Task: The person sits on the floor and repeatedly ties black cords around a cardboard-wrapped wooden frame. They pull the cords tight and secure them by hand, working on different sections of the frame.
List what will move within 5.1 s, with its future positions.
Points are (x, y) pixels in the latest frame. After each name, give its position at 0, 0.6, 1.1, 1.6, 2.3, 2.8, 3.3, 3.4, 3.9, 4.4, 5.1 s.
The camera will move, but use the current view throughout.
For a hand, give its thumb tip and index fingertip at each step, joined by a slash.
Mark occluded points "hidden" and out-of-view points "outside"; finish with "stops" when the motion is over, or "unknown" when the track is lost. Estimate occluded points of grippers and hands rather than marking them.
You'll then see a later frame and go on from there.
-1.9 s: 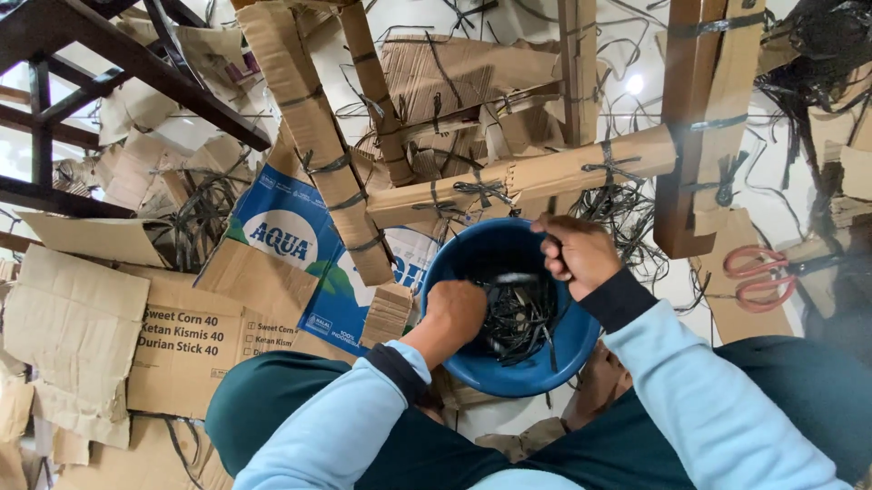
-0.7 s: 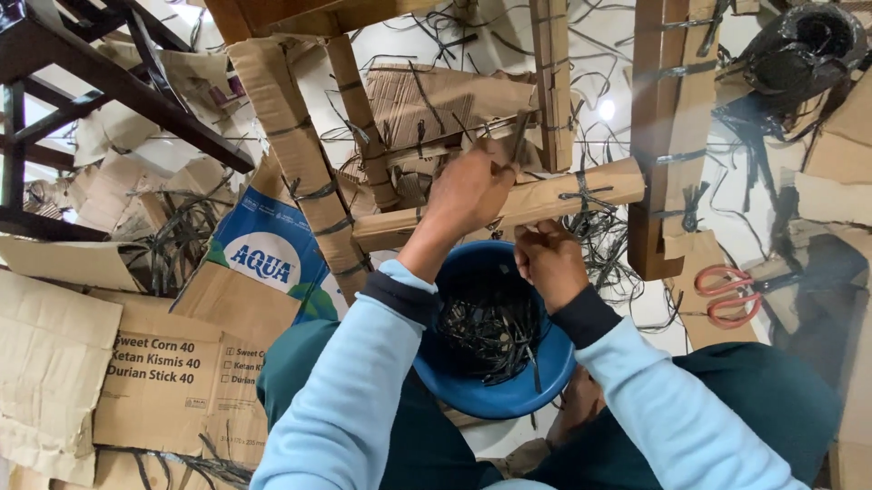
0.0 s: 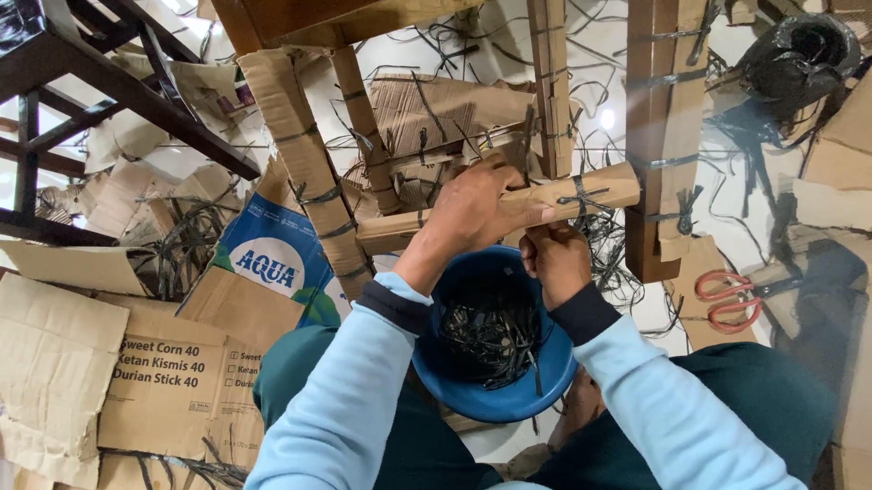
black plastic cord: (527, 157) (529, 282) (526, 245) (533, 158) (548, 225) (537, 229) (525, 235) (518, 219) (525, 194) (521, 201) (515, 192)
left hand: (550, 214)/(519, 187) (549, 213)/(515, 189) (540, 186)/(519, 188) (526, 180)/(529, 173) (535, 216)/(537, 221) (526, 231)/(540, 227) (526, 223)/(525, 241) (524, 220)/(515, 233) (526, 209)/(509, 233) (521, 210)/(511, 220) (506, 209)/(512, 169)
right hand: (531, 226)/(521, 223) (532, 231)/(537, 230) (517, 226)/(514, 212) (520, 228)/(518, 208) (537, 228)/(529, 259) (531, 244)/(529, 267) (538, 242)/(517, 260) (510, 275)/(500, 292) (525, 234)/(527, 202) (547, 224)/(549, 231) (519, 227)/(519, 203)

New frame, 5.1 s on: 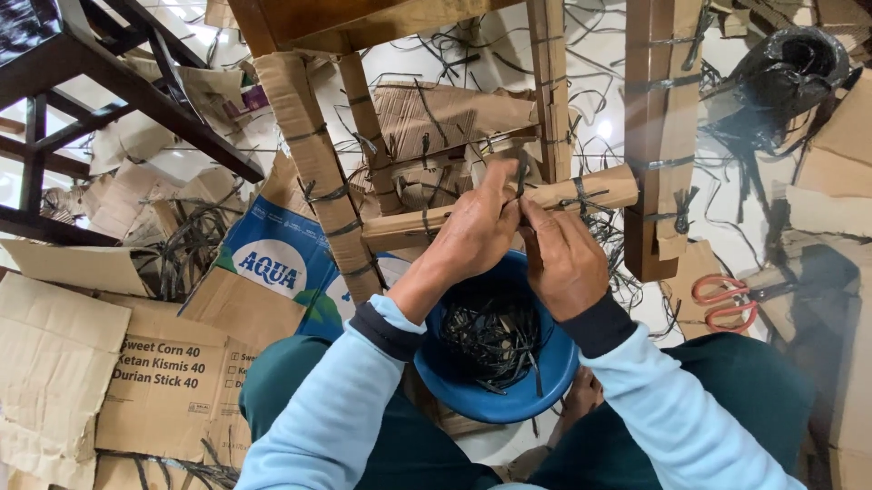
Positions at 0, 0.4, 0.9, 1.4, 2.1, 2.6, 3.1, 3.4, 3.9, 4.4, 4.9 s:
black plastic cord: (520, 191) (529, 198) (530, 206) (527, 209) (525, 210) (523, 207) (520, 207) (518, 204) (523, 210) (527, 206) (531, 210)
left hand: (512, 207)/(518, 168) (514, 232)/(523, 176) (506, 234)/(514, 215) (520, 217)/(514, 219) (503, 183)/(500, 190) (513, 181)/(504, 186) (515, 177)/(517, 182) (512, 174)/(508, 184) (521, 182)/(512, 188) (515, 175)/(510, 190) (537, 186)/(532, 181)
right hand: (524, 225)/(525, 200) (536, 223)/(535, 215) (537, 222)/(529, 225) (540, 219)/(540, 222) (554, 254)/(550, 253) (534, 262)/(542, 246) (530, 253)/(530, 256) (539, 207)/(533, 223) (537, 238)/(537, 250) (534, 241)/(529, 254) (539, 241)/(537, 253)

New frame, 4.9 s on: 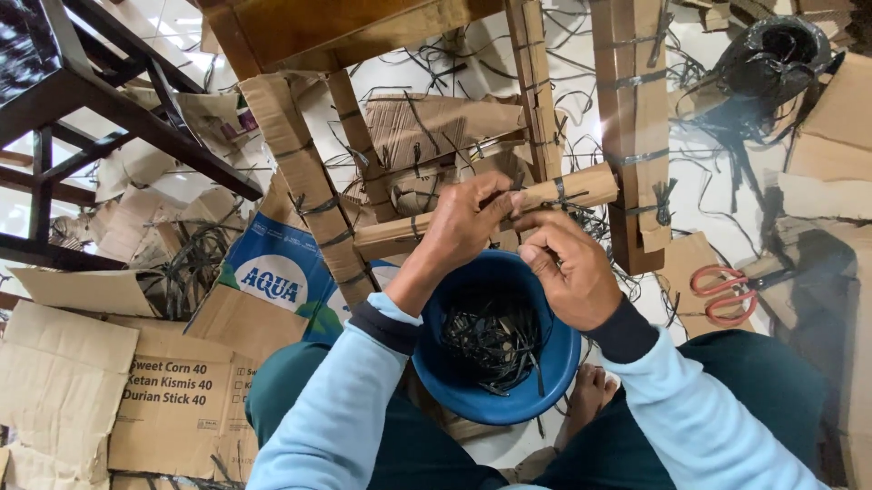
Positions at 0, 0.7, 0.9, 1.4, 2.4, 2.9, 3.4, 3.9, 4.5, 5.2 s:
left hand: (518, 187)/(514, 183) (523, 196)/(518, 201) (520, 212)/(517, 215) (529, 265)/(525, 268) (503, 176)/(511, 185) (520, 206)/(530, 203) (515, 216)/(517, 214) (514, 218)/(515, 213) (509, 226)/(512, 218) (511, 224)/(504, 213)
right hand: (522, 241)/(522, 252) (527, 247)/(528, 244) (520, 252)/(521, 247) (523, 245)/(532, 238) (530, 243)/(530, 249) (539, 210)/(543, 217) (524, 221)/(523, 199) (542, 224)/(534, 221) (544, 225)/(537, 231) (519, 239)/(518, 246)

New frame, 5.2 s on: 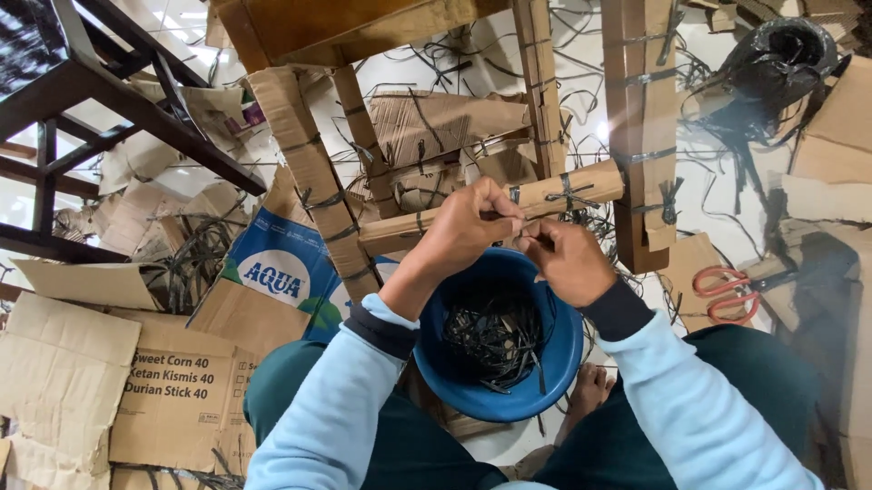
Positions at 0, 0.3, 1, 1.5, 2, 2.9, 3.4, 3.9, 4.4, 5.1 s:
left hand: (515, 222)/(508, 211) (511, 221)/(517, 207) (514, 203)/(520, 199) (520, 204)/(520, 204) (517, 204)/(509, 203) (513, 208)/(515, 208) (516, 210)/(516, 211) (510, 206)/(520, 199) (499, 197)/(513, 195) (495, 188)/(509, 180)
right hand: (522, 237)/(521, 245) (522, 239)/(523, 243) (554, 201)/(539, 195) (527, 203)/(515, 192) (533, 210)/(524, 204) (526, 208)/(513, 191) (532, 211)/(523, 203) (535, 214)/(535, 204) (530, 218)/(533, 208) (531, 231)/(530, 219)

